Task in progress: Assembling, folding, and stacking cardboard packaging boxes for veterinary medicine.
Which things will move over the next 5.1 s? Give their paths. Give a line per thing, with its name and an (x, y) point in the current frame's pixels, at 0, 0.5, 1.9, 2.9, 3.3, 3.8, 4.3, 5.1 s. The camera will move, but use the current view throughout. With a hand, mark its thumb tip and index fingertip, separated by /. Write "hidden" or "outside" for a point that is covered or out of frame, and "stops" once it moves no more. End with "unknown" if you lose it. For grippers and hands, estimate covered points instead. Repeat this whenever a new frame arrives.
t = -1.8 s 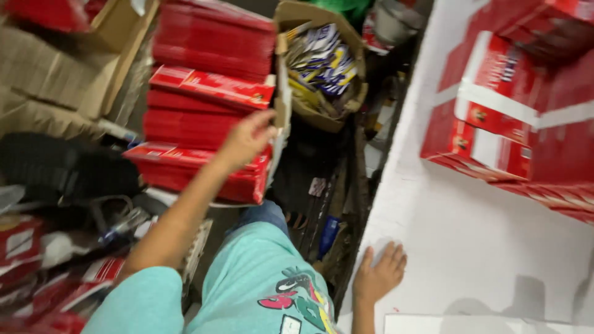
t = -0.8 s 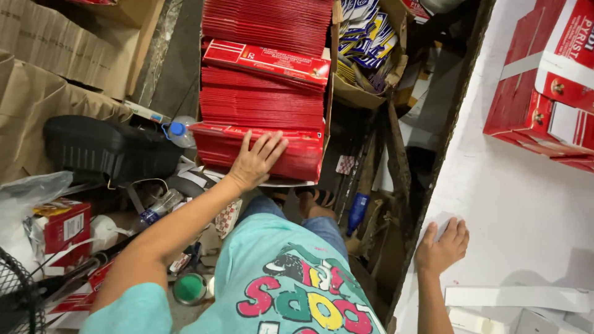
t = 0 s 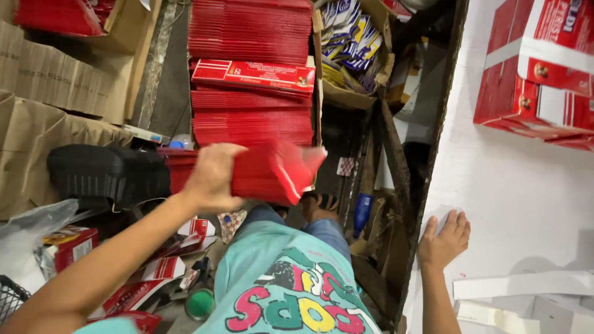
thick stack of flat red cartons: (249, 173) (452, 184) outside outside outside outside outside outside
left hand: (241, 195)/(245, 151) (331, 197)/(334, 115) (557, 228)/outside (535, 200)/(591, 171) (530, 204)/(579, 178) (526, 204)/outside (516, 270)/(570, 211) outside
right hand: (432, 220)/(453, 212) (427, 206)/(435, 192) (559, 281)/(569, 287) (491, 255)/(513, 267) (527, 277)/(534, 274) (539, 290)/(532, 280) outside outside

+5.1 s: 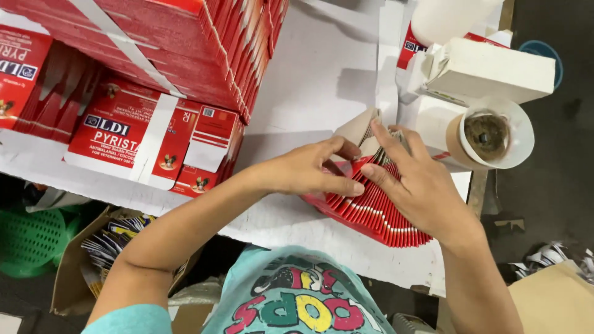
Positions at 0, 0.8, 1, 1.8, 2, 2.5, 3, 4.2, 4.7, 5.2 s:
thick stack of flat red cartons: (379, 195) (382, 192) (363, 185) (352, 175) (353, 172) (376, 189) (382, 189) (386, 191) (374, 181) (360, 176)
small batch of flat red cartons: hidden (342, 132) (326, 138) (318, 58) (322, 50) (326, 43) stops
small batch of flat red cartons: hidden hidden hidden hidden hidden hidden hidden (360, 137) (323, 141) (330, 66)
left hand: (357, 192)/(356, 153) (340, 176)/(368, 138) (316, 150)/(317, 147) (317, 102)/(306, 88) (326, 92)/(311, 82) (373, 186)/(361, 145) (363, 177)/(369, 152) (373, 205)/(371, 162) (317, 191)/(308, 126) (314, 110)/(301, 88)
right hand: (368, 167)/(376, 122) (371, 169)/(385, 112) (382, 168)/(382, 113) (373, 162)/(367, 148) (375, 160)/(367, 145) (378, 159)/(370, 125) (376, 164)/(385, 115) (373, 171)/(388, 114) (388, 167)/(375, 138) (388, 161)/(372, 138)

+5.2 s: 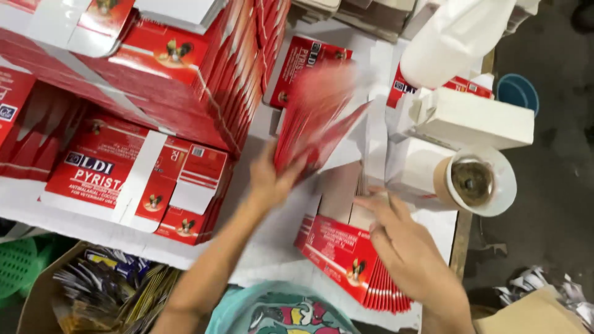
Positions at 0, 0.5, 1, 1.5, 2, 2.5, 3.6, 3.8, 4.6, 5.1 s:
thick stack of flat red cartons: (348, 243) (339, 221) (360, 238) (371, 248) (373, 245) (369, 253) (377, 250) stops
small batch of flat red cartons: (317, 121) (319, 79) (311, 102) stops
small batch of flat red cartons: hidden hidden hidden hidden hidden hidden (347, 219) (352, 216) (339, 214) (322, 114)
left hand: (302, 160)/(288, 136) (293, 84)/(300, 65) (354, 266)/(344, 213) (393, 299)/(367, 226) (376, 267)/(350, 212) (372, 280)/(364, 233) (369, 266)/(372, 214) (357, 260)/(359, 227) (350, 250)/(358, 211) (273, 112)/(293, 71)
right hand: (377, 229)/(360, 202) (371, 227)/(355, 197) (369, 236)/(388, 177) (389, 256)/(394, 199) (380, 250)/(378, 194) (371, 250)/(368, 198) (375, 249)/(373, 194) (374, 250)/(369, 194) (399, 246)/(404, 184) (420, 251)/(407, 223)

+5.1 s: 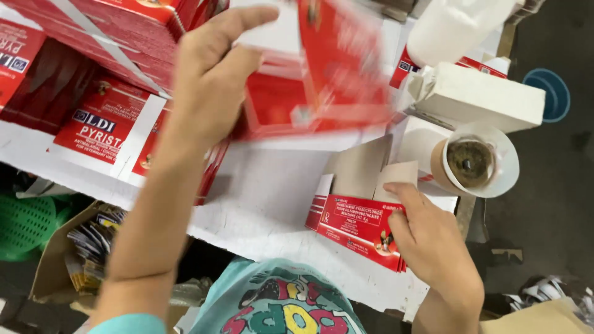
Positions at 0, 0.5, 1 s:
small batch of flat red cartons: (316, 79) (309, 65) (320, 56)
left hand: (260, 60)/(279, 23) (291, 109)/(290, 101) (363, 212)/(358, 170)
right hand: (398, 212)/(390, 187) (398, 206)/(392, 182) (374, 203)/(408, 144)

